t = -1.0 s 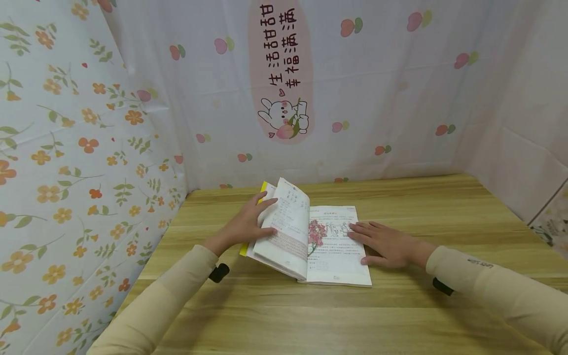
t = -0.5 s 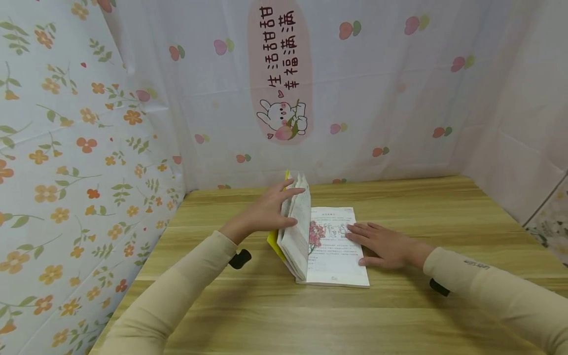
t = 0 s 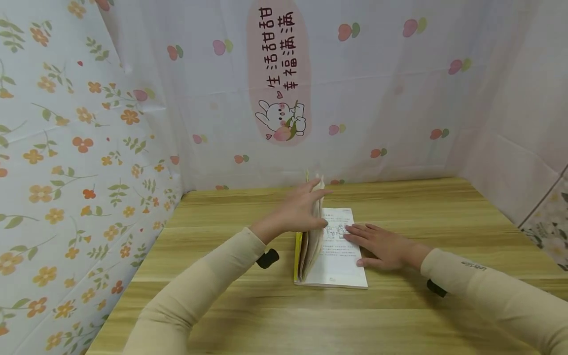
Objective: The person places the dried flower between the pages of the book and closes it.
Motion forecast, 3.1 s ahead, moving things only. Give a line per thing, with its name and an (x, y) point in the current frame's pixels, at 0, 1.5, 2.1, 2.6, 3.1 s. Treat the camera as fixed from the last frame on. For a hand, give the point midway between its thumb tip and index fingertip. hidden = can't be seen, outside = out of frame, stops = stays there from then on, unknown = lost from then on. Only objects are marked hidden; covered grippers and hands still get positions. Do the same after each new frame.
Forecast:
left hand: (333, 207) (322, 255) stops

